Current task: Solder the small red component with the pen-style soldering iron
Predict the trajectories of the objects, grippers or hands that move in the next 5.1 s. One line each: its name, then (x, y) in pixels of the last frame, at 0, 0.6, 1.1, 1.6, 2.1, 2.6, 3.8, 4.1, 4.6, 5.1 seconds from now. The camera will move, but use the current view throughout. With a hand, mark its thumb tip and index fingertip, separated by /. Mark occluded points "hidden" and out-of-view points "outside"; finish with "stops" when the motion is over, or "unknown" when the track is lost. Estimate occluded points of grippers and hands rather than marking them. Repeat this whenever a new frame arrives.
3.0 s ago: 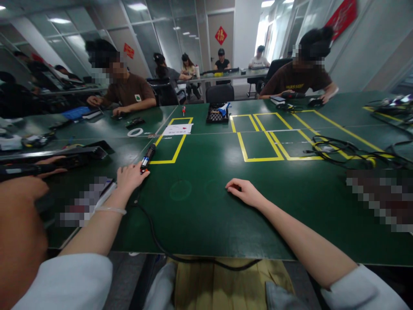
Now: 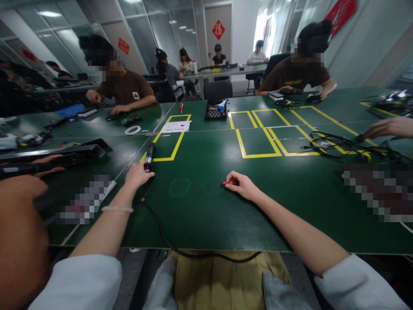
black pen-style soldering iron with cord: (150, 157) (212, 165) (227, 166) (228, 164) (211, 162) (162, 156) (151, 157) stops
small red component: (224, 183) (225, 181) (224, 182) (225, 181) (203, 178) hidden (224, 182) stops
left hand: (155, 172)/(148, 166) (213, 185)/(209, 170) (225, 188)/(222, 171) (228, 184)/(222, 169) (208, 181)/(203, 166) (162, 170)/(154, 162) (225, 179)/(227, 173) (221, 179)/(224, 176) (224, 185)/(224, 186) (224, 188)/(223, 184)

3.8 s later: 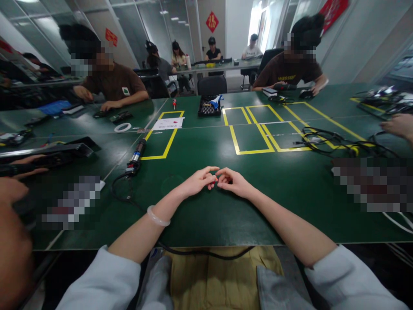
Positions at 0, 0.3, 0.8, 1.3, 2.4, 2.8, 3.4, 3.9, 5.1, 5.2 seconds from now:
black pen-style soldering iron with cord: (137, 157) (137, 157) (137, 157) (137, 157) (139, 153) (139, 156) (195, 160) (215, 164) (190, 158) (175, 158)
small red component: (216, 180) (216, 182) (215, 181) (215, 181) (216, 181) (216, 182) (216, 180) (217, 179) (183, 174) (168, 174)
left hand: (217, 177)/(220, 170) (213, 176)/(217, 174) (216, 183)/(216, 184) (217, 185)/(215, 182) (153, 166)/(144, 157) (145, 171)/(136, 164) (198, 179)/(193, 164) (216, 186)/(214, 166) (189, 176)/(183, 162) (176, 173)/(169, 161)

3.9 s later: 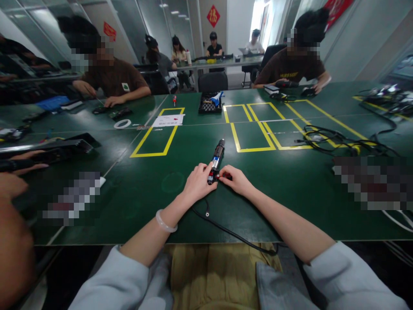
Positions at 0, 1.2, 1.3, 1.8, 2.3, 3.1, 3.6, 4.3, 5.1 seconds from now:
black pen-style soldering iron with cord: (216, 161) (191, 155) (176, 155) (135, 149) (133, 152) stops
small red component: (217, 176) (183, 171) (169, 171) (177, 167) (185, 162) (219, 178) (218, 179) (218, 176) (218, 176)
left hand: (216, 183)/(215, 163) (189, 173)/(184, 159) (177, 170)/(170, 158) (140, 163)/(128, 156) (186, 156)/(186, 157) (218, 176)/(218, 181) (219, 180)/(218, 179) (218, 178)/(217, 178) (218, 179)/(219, 175)

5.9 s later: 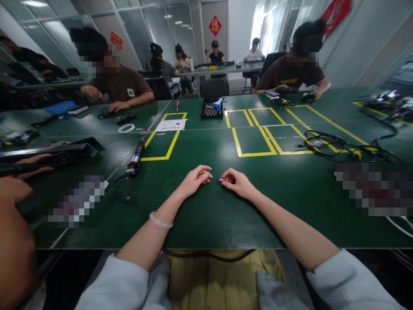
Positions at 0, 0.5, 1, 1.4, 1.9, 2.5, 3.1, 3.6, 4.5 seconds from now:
black pen-style soldering iron with cord: (136, 158) (138, 154) (152, 157) (204, 160) (221, 165) (222, 163) (203, 160) (150, 154) (143, 158)
small red component: (221, 180) (220, 181) (218, 183) (220, 180) (221, 178) (219, 179) (195, 178) (200, 177) (212, 175)
left hand: (208, 173)/(211, 170) (146, 168)/(135, 159) (161, 171)/(153, 165) (205, 177)/(202, 164) (219, 185)/(219, 167) (222, 182)/(218, 166) (199, 179)/(196, 165) (151, 168)/(144, 158) (214, 171)/(216, 170)

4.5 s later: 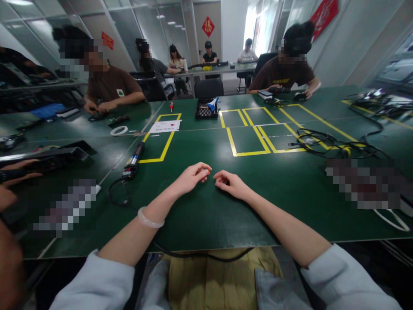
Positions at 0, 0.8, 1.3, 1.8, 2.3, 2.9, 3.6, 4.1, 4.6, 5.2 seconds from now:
black pen-style soldering iron with cord: (135, 160) (135, 160) (135, 160) (135, 160) (135, 160) (135, 160) (134, 160) (157, 161) (206, 165) (215, 165)
small red component: (206, 176) (215, 182) stops
left hand: (209, 172)/(211, 170) (216, 183)/(215, 183) (216, 185)/(215, 182) (216, 186)/(214, 183) (216, 187)/(214, 182) (197, 175)/(199, 171) (140, 174)/(131, 166) (165, 176)/(156, 167) (208, 184)/(204, 168) (219, 186)/(214, 169)

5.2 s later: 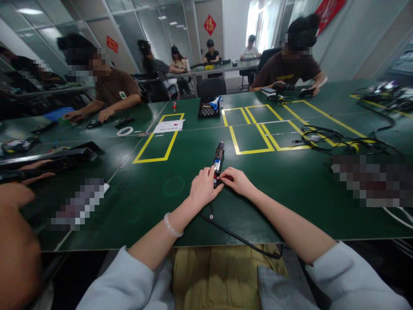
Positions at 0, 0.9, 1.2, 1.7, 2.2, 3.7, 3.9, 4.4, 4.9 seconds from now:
black pen-style soldering iron with cord: (217, 163) (176, 158) (143, 157) (135, 156) (133, 160) stops
small red component: (217, 178) (169, 174) (178, 176) (194, 178) (214, 180) stops
left hand: (222, 184)/(217, 167) (174, 176)/(168, 163) (146, 170)/(137, 163) (139, 165)/(133, 166) (216, 178)/(219, 170) (218, 183)/(217, 183) stops

